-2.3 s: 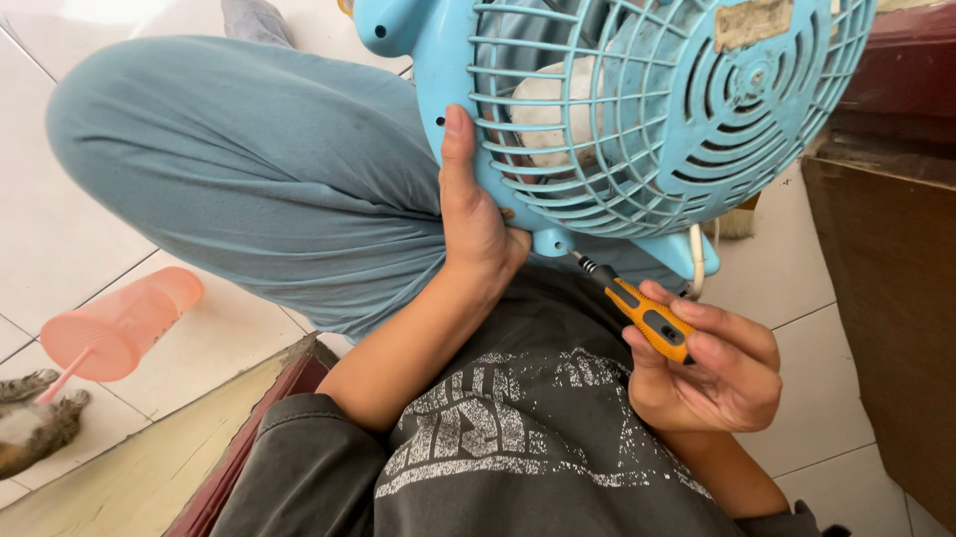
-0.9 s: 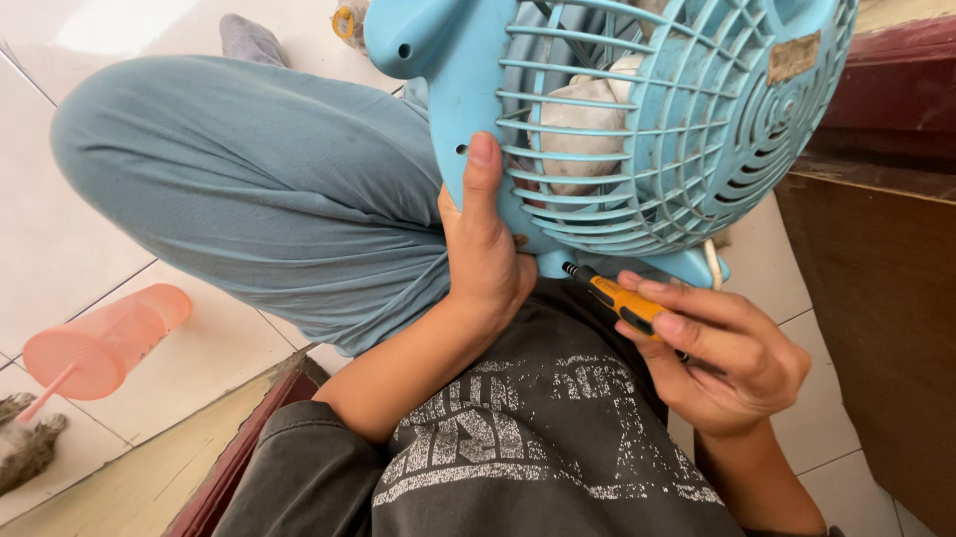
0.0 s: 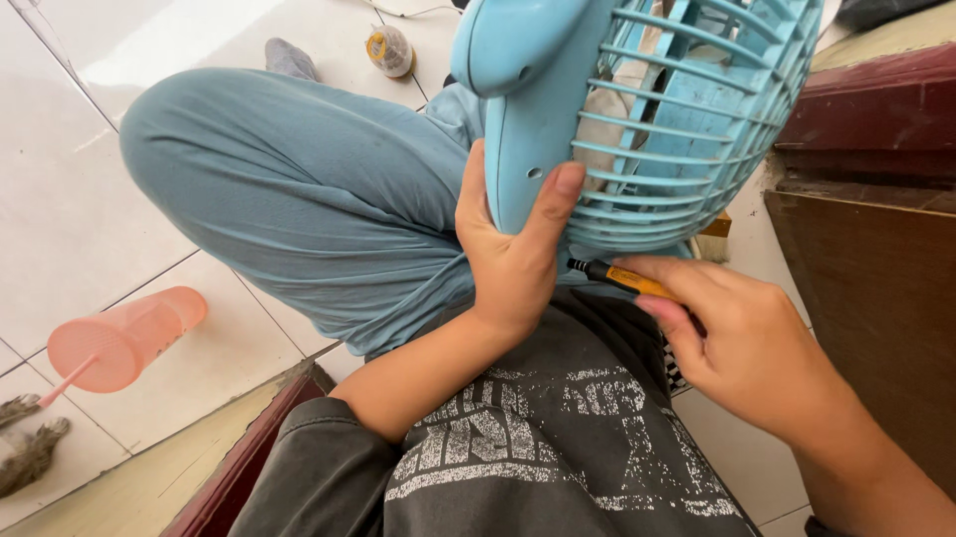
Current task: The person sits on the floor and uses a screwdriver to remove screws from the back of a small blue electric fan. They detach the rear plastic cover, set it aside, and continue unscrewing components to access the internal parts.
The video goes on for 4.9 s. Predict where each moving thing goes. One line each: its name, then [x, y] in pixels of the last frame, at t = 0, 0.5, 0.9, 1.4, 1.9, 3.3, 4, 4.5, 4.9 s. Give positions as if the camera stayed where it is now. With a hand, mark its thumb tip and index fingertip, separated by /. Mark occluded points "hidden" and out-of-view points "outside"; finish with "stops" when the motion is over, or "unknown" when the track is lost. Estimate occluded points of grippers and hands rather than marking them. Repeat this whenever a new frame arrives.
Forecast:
small blue electric fan: [627, 97] [632, 85] [647, 84] [729, 100] [727, 108] [719, 103] [725, 101] [731, 103] [722, 108]
left hand: [567, 170]/[546, 160] [588, 166]/[553, 163] [604, 169]/[562, 168] [640, 233]/[595, 119] [623, 253]/[562, 143] [596, 231]/[568, 153] [609, 231]/[578, 154] [603, 229]/[576, 158] [598, 236]/[575, 161]
right hand: [646, 304]/[625, 262] [649, 287]/[630, 255] [626, 298]/[614, 254] [628, 300]/[612, 262] [631, 278]/[596, 268] [626, 268]/[582, 251] [627, 289]/[618, 245] [619, 288]/[618, 268] [640, 294]/[623, 264]

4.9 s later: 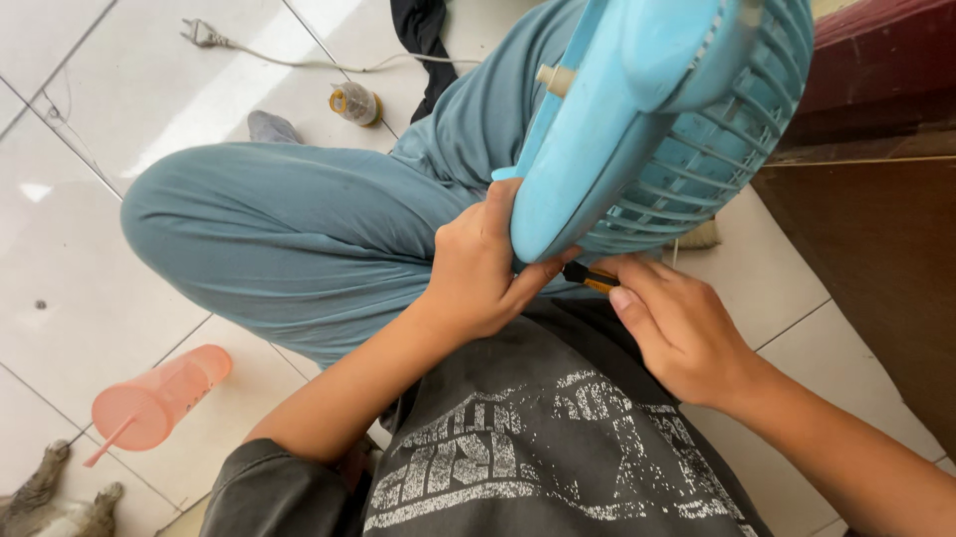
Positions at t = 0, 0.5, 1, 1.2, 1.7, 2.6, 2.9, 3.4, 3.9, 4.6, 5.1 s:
small blue electric fan: [665, 104] [636, 97] [629, 103] [633, 102] [638, 104] [616, 98] [618, 99] [630, 100] [643, 101] [612, 87] [536, 105]
orange and black screwdriver: [600, 279] [583, 271] [593, 280] [595, 282] [594, 271] [567, 264] [590, 274] [598, 271] [599, 270] [577, 263] [621, 291]
left hand: [568, 248]/[531, 180] [560, 236]/[514, 177] [555, 246]/[515, 186] [555, 245]/[515, 186] [554, 244]/[514, 180] [553, 229]/[502, 182] [556, 232]/[505, 180] [557, 239]/[511, 176] [562, 242]/[520, 183] [554, 229]/[503, 181] [468, 233]/[468, 201]
right hand: [625, 296]/[605, 268] [596, 281]/[582, 248] [625, 269]/[581, 278] [631, 273]/[589, 276] [625, 252]/[588, 269] [583, 277]/[582, 255] [587, 291]/[594, 256] [650, 256]/[597, 264] [629, 254]/[600, 269] [601, 270]/[576, 244] [656, 309]/[635, 274]

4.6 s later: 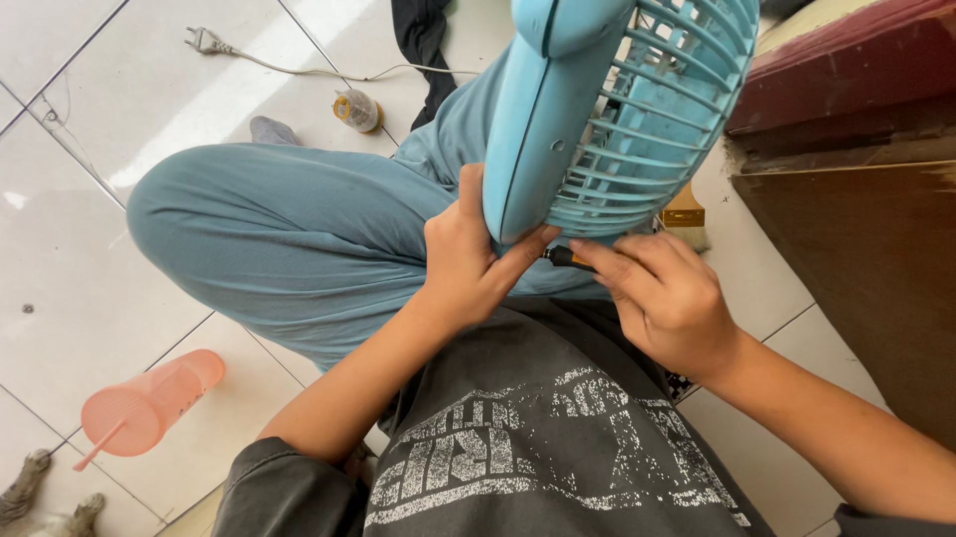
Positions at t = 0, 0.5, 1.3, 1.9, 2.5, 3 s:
small blue electric fan: [615, 97] [542, 112] [520, 167] [515, 154] stops
orange and black screwdriver: [577, 261] [619, 286] [643, 193] hidden hidden hidden
left hand: [556, 226]/[509, 179] [473, 229]/[474, 199] [440, 250]/[454, 233] [482, 223]/[486, 192] [536, 185]/[539, 131] [426, 104]/[540, 34]
right hand: [599, 270]/[576, 241] [652, 304]/[633, 270] [655, 211]/[655, 179] [668, 141]/[673, 131] [727, 88]/[743, 65] [487, 262]/[425, 148]

